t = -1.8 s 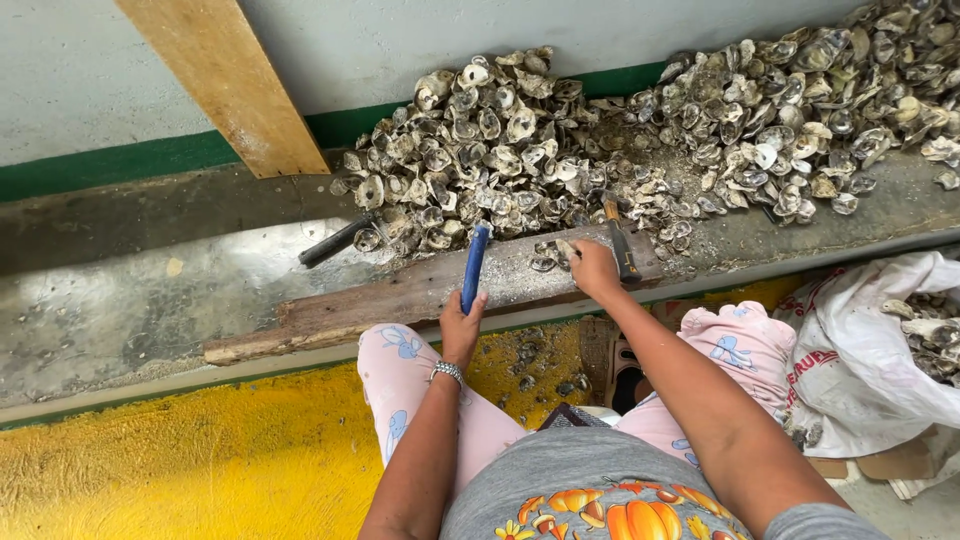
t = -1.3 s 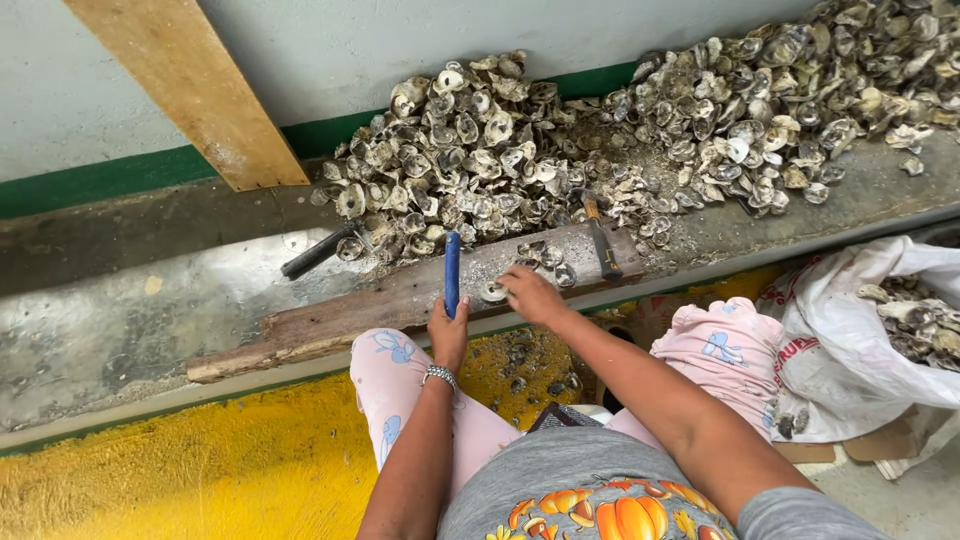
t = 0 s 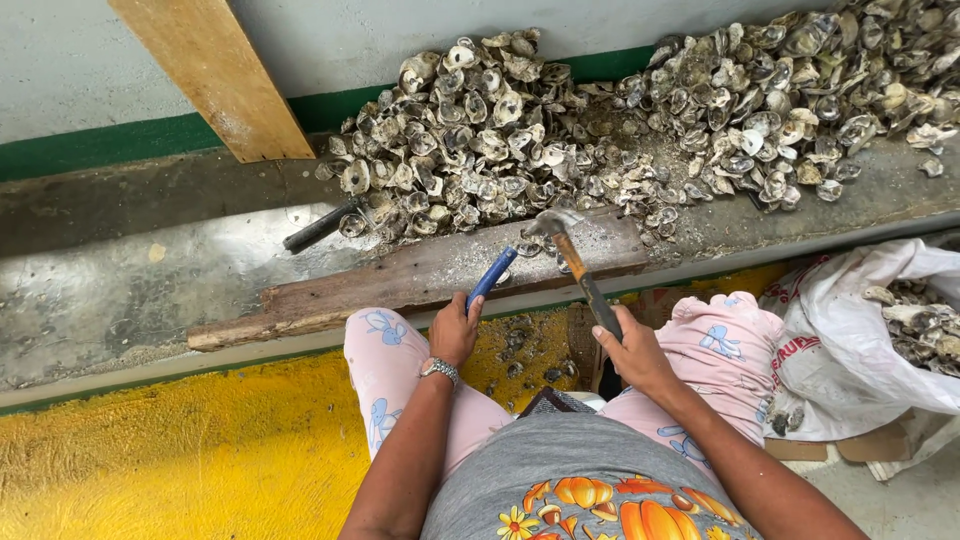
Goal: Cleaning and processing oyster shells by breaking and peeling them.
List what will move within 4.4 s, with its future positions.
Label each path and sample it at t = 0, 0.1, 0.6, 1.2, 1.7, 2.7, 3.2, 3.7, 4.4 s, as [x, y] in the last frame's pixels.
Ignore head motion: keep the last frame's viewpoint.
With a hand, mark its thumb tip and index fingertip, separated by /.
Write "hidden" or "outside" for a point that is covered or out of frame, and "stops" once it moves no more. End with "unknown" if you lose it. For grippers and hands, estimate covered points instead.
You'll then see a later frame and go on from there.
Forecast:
blue-handled punch tool: [490, 276] [491, 277] [492, 272] [479, 254] [462, 252] [445, 248] [447, 246] [450, 248] [471, 258]
claw hammer: [578, 270] [570, 274] [553, 263] [589, 217] [572, 222] stops
pale oyster shell: [501, 276] [501, 276] [501, 276] [501, 276] [514, 236] [835, 247] hidden hidden hidden
gray oyster shell: [566, 264] [566, 264] [566, 264] [566, 264] [566, 264] [566, 264] [566, 264] [531, 276] [486, 259]
left hand: [480, 297]/[467, 308] [480, 297]/[467, 307] [481, 297]/[467, 305] [470, 283]/[464, 298] [455, 284]/[454, 293] [440, 281]/[445, 298] [440, 278]/[443, 291] [445, 278]/[447, 292] [458, 284]/[454, 299]
right hand: [596, 329]/[601, 323] [591, 331]/[597, 322] [576, 311]/[582, 311] [586, 257]/[596, 235] [514, 250]/[514, 242] [852, 241]/[854, 241] [582, 265]/[582, 261] [539, 278]/[543, 274] [566, 239]/[554, 251]

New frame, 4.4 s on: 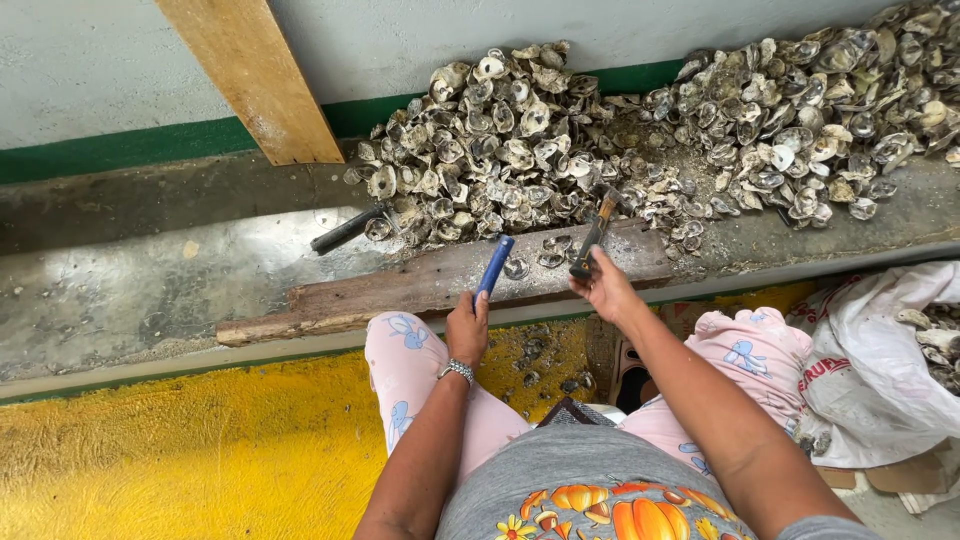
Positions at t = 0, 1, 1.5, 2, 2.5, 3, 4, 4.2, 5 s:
blue-handled punch tool: [495, 266] [496, 272] [496, 272] [516, 273] [512, 268] [533, 281] [481, 258] [482, 257] [509, 269]
claw hammer: [595, 233] [558, 269] [570, 249] [622, 235] stops
gray oyster shell: [514, 268] [514, 268] [514, 268] [514, 268] [550, 264] [564, 273] [576, 256] [573, 253] [539, 271]
left hand: [482, 291]/[477, 306] [484, 295]/[475, 304] [487, 294]/[477, 304] [501, 298]/[493, 303] [501, 297]/[495, 299] [514, 306]/[502, 302] [471, 286]/[472, 296] [472, 286]/[472, 299] [493, 293]/[489, 302]
right hand: [591, 250]/[579, 261] [582, 320]/[579, 316] [586, 297]/[586, 302] [625, 271]/[646, 246] [563, 268]/[566, 279] [574, 277]/[573, 284] [580, 256]/[579, 247] stops

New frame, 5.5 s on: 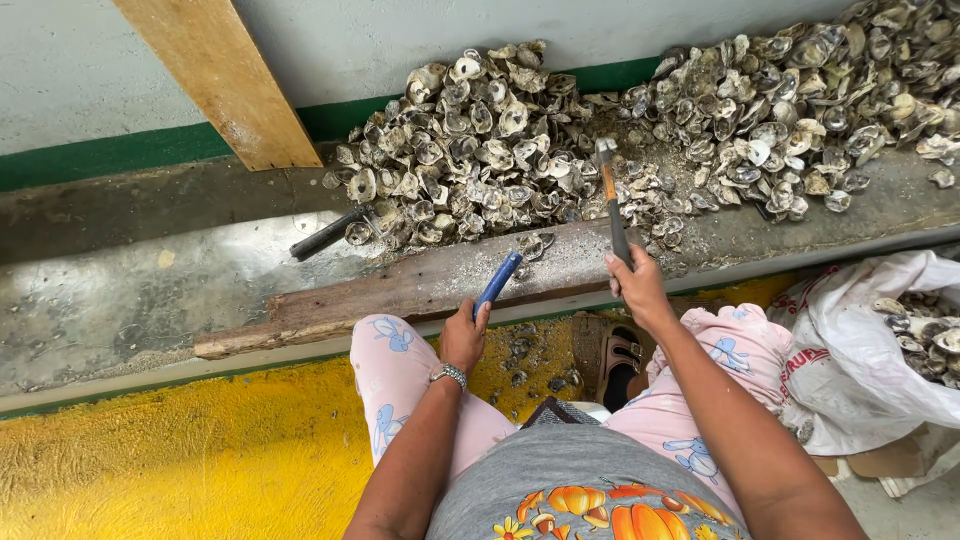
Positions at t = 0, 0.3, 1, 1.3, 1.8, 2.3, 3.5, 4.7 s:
blue-handled punch tool: [498, 280] [501, 281] [508, 281] [508, 281] [504, 278] [520, 289] [454, 259] [476, 262]
claw hammer: [614, 207] [597, 249] [599, 285] [572, 291] [595, 243] stops
gray oyster shell: [521, 274] [521, 274] [521, 274] [521, 274] [521, 274] [548, 271] [835, 271] hidden
left hand: [486, 303]/[476, 312] [489, 304]/[477, 313] [496, 306]/[482, 310] [496, 307]/[481, 311] [490, 303]/[481, 312] [500, 308]/[488, 312] [450, 287]/[452, 303] [467, 287]/[464, 294]
right hand: [608, 262]/[607, 255] [607, 301]/[607, 301] [605, 329]/[609, 312] [583, 340]/[591, 336] [601, 282]/[616, 271] [551, 279]/[546, 273] [835, 284]/[847, 267] [555, 262]/[561, 243]

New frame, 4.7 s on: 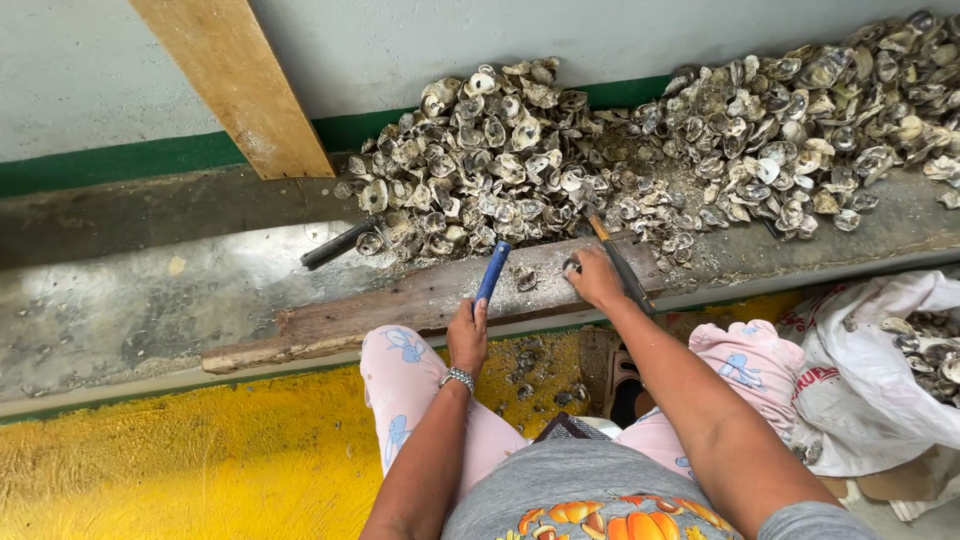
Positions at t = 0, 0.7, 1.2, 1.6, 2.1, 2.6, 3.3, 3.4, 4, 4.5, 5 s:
blue-handled punch tool: [492, 273] [538, 285] [544, 286] [546, 285] [554, 287] [531, 283] [500, 273] [497, 270] [482, 281] [479, 278] [491, 279]
claw hammer: [615, 255] [611, 246] [639, 258] [635, 284] [630, 257] [611, 244] [611, 253] stops
small dark oyster shell: [571, 267] [567, 274] [567, 274] [567, 274] [567, 274] [567, 274] [854, 275] hidden hidden hidden hidden
rough oyster shell: [525, 278] [525, 278] [525, 278] [525, 278] [525, 278] [525, 278] [525, 278] [525, 278] [529, 280] [516, 290] [500, 313]
left hand: [482, 298]/[478, 305] [521, 307]/[512, 312] [530, 307]/[521, 309] [534, 308]/[524, 310] [539, 309]/[536, 316] [511, 307]/[512, 315] [485, 298]/[488, 314] [482, 294]/[485, 311] [494, 318]/[488, 318] [493, 314]/[488, 312] [506, 313]/[501, 316]
right hand: [568, 275]/[574, 257] [624, 277]/[624, 282] [637, 309]/[641, 307] [639, 336]/[648, 320] [632, 305]/[640, 301] [594, 269]/[605, 254] [856, 277]/[848, 276] [880, 287]/[862, 296] [529, 293]/[527, 272] [524, 297]/[527, 275] [518, 311]/[512, 300]

